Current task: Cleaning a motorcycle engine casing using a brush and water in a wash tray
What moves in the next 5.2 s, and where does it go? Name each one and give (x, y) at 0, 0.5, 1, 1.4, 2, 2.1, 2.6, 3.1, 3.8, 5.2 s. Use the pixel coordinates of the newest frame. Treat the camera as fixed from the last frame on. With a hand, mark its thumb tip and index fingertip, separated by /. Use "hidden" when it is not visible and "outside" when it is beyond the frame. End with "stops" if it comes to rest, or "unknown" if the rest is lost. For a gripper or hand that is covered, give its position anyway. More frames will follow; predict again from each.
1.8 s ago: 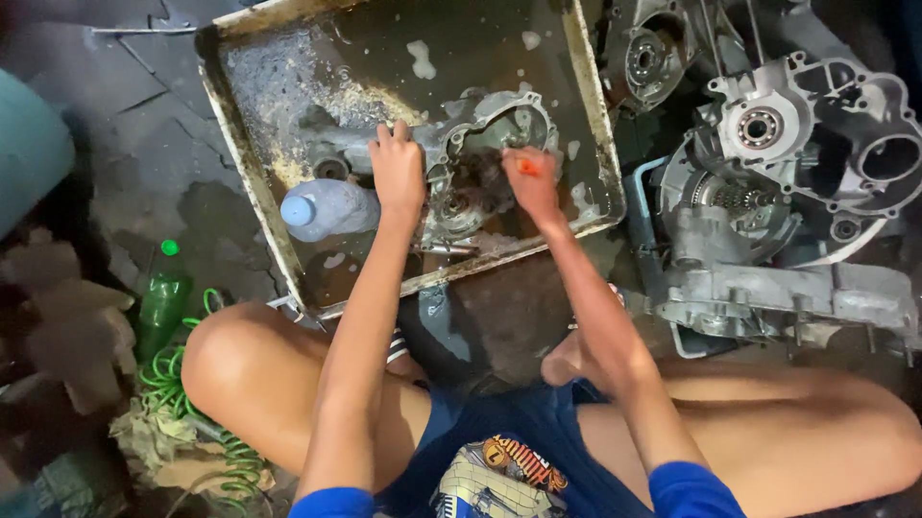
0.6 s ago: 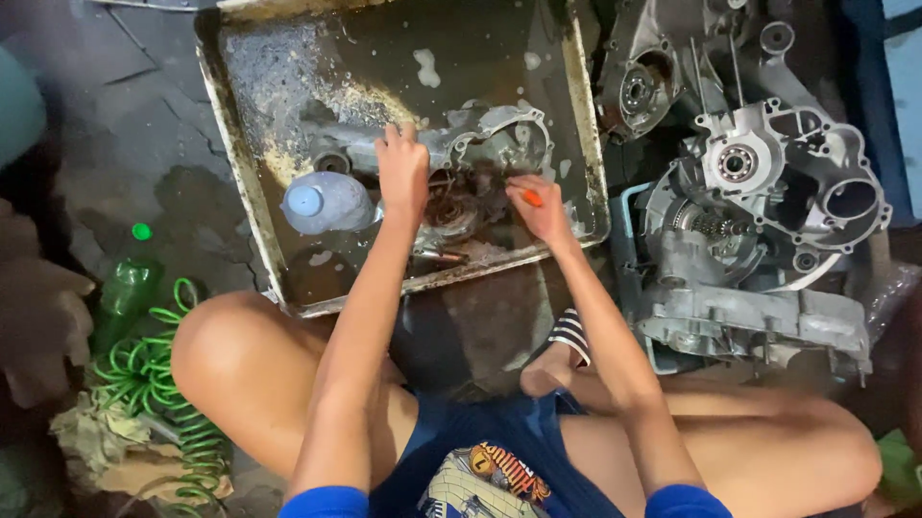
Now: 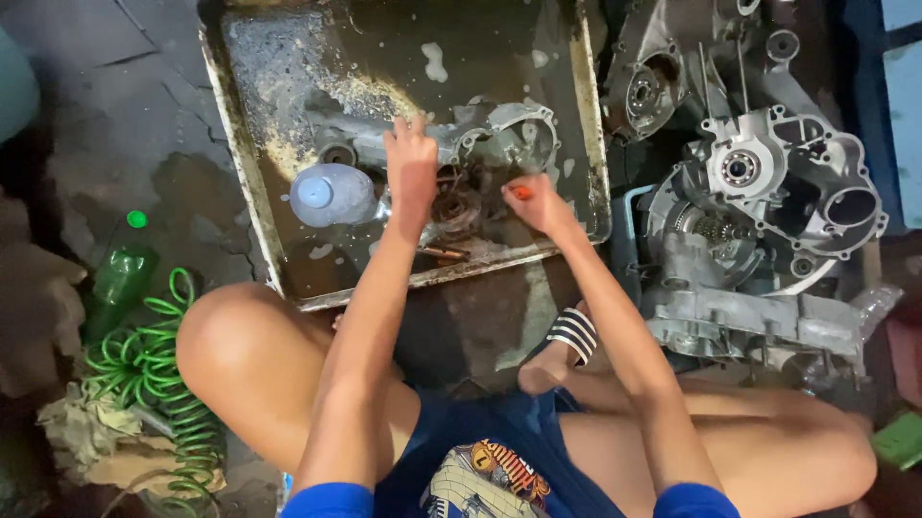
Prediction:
orange-tipped cleaning brush: (517, 191) (517, 183) (512, 176) (514, 173) (523, 174) (533, 167) (539, 166) (540, 162) (524, 183) (522, 192)
right hand: (504, 196)/(503, 195) (499, 190)/(514, 209) (499, 180)/(506, 195) (500, 181)/(505, 193) (506, 182)/(516, 202) (522, 164)/(528, 188) (530, 154)/(532, 177) (525, 156)/(526, 174) (509, 176)/(511, 196) (499, 180)/(495, 191)

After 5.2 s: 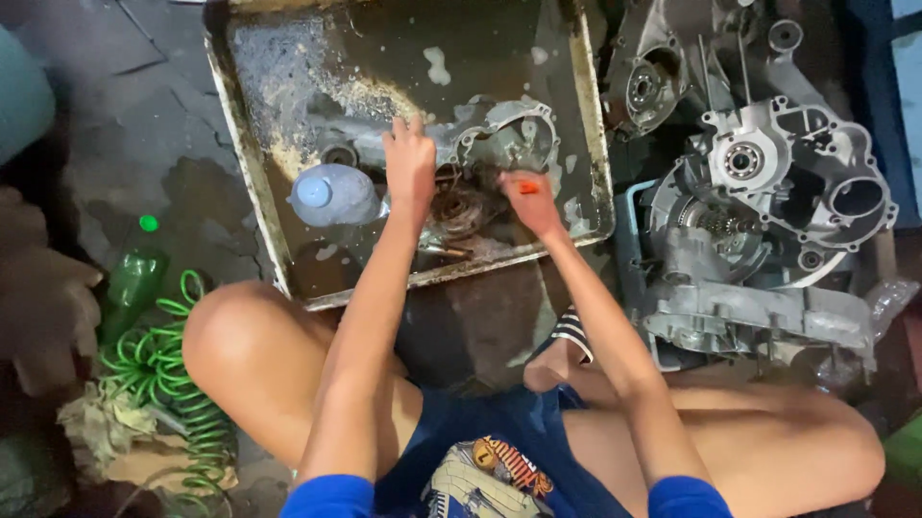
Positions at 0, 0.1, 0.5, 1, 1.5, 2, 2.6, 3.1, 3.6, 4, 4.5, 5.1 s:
orange-tipped cleaning brush: (523, 187) (518, 188) (532, 184) (530, 188) (516, 191) (523, 188) (531, 176) (525, 179) (528, 173) (529, 174) (525, 146) (515, 144)
right hand: (500, 176)/(496, 186) (500, 179)/(500, 190) (508, 172)/(506, 184) (507, 173)/(501, 180) (495, 181)/(494, 188) (503, 178)/(503, 190) (515, 169)/(514, 181) (507, 171)/(509, 183) (514, 165)/(512, 176) (509, 162)/(506, 168) (507, 139)/(513, 147) (495, 138)/(505, 147)

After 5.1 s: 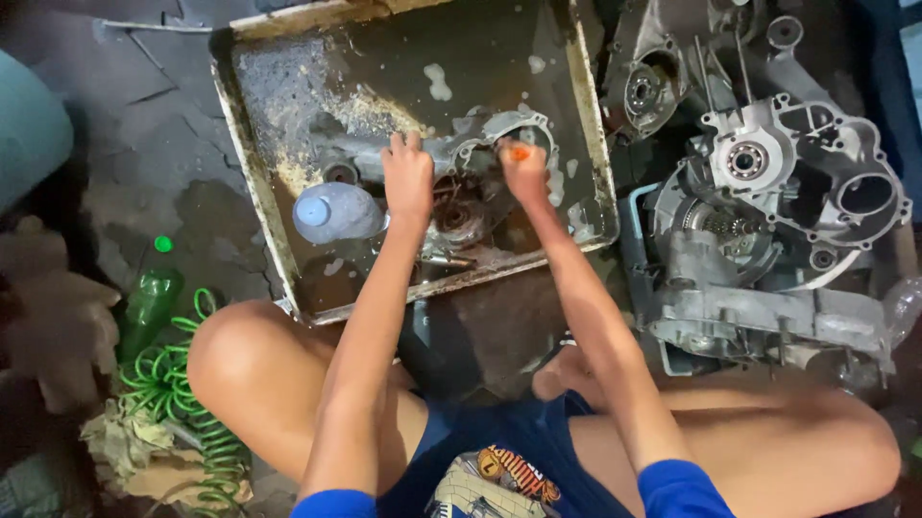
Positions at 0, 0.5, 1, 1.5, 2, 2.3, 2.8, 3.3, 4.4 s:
orange-tipped cleaning brush: (516, 152) (509, 154) (507, 152) (511, 147) (521, 150) (505, 156) (514, 181) (519, 183) (510, 195)
right hand: (495, 147)/(506, 155) (488, 148)/(493, 150) (496, 146)/(493, 151) (498, 145)/(493, 148) (503, 139)/(502, 139) (488, 152)/(489, 147) (514, 170)/(516, 160) (521, 175)/(524, 167) (516, 188)/(522, 178)

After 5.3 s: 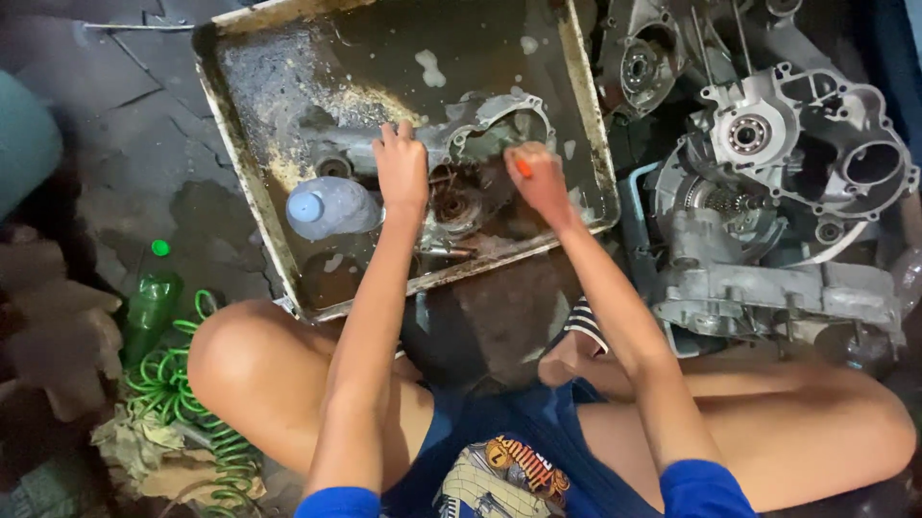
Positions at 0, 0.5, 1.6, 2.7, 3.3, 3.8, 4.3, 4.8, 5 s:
orange-tipped cleaning brush: (520, 164) (499, 163) (498, 159) (504, 138) (510, 132) (499, 142) (503, 145) (510, 135) (516, 134)
right hand: (502, 158)/(507, 165) (490, 163)/(498, 169) (500, 147)/(490, 131) (487, 132)/(485, 129) (498, 124)/(495, 132) (485, 139)/(483, 137) (488, 139)/(482, 135) (489, 130)/(486, 143) (494, 125)/(491, 130)

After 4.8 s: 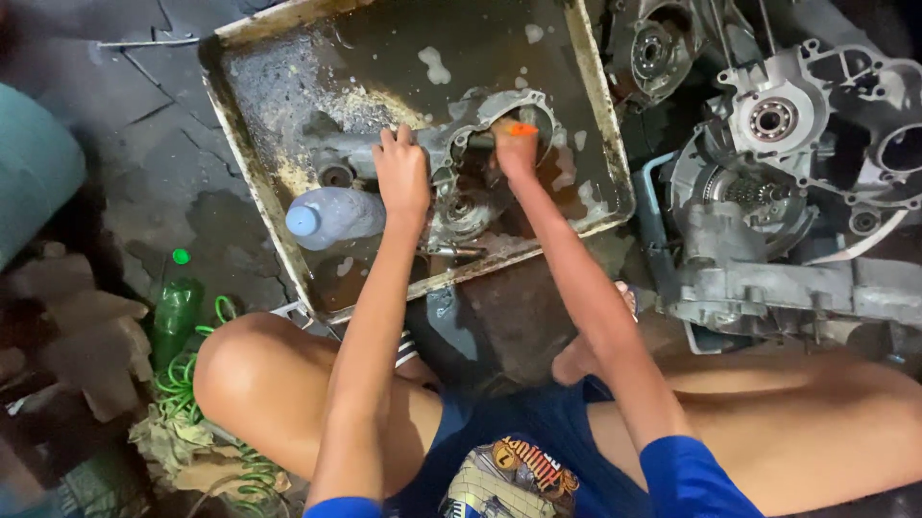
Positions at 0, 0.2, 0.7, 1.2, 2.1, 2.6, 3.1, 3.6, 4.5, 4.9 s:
orange-tipped cleaning brush: (516, 129) (523, 128) (515, 125) (510, 129) (500, 135) (514, 126) (521, 128) (526, 136) (504, 169) (504, 169)
right hand: (494, 125)/(491, 139) (500, 119)/(497, 124) (501, 124)/(495, 126) (499, 126)/(493, 130) (487, 137)/(485, 136) (490, 131)/(493, 141) (500, 126)/(503, 137) (499, 132)/(501, 138) (487, 160)/(482, 155) (490, 160)/(486, 156)

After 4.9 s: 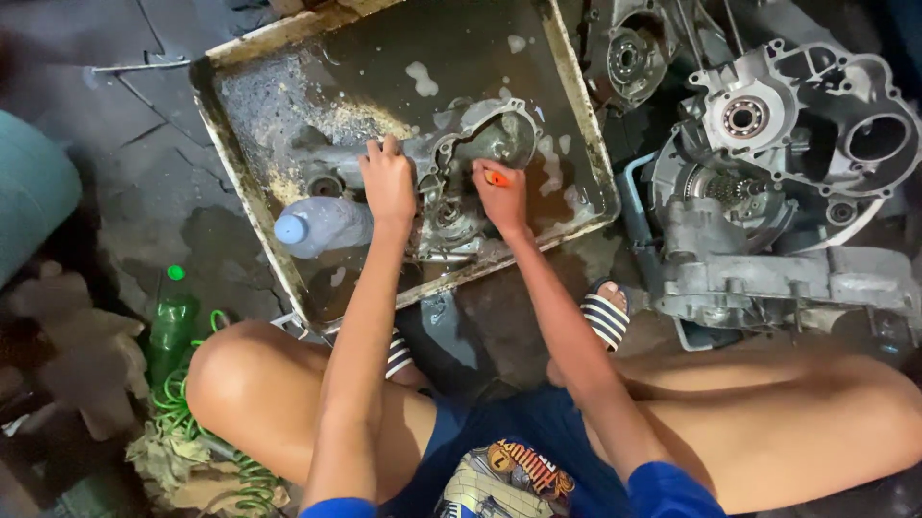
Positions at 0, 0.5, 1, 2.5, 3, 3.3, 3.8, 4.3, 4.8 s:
orange-tipped cleaning brush: (491, 176) (482, 186) (498, 181) (502, 175) (493, 181) (495, 186) (512, 177) (514, 187) (515, 176)
right hand: (477, 167)/(473, 164) (468, 176)/(464, 173) (468, 168)/(466, 162) (481, 162)/(477, 155) (472, 173)/(467, 168) (471, 170)/(466, 163) (491, 166)/(487, 162) (492, 178)/(489, 175) (495, 169)/(490, 169)

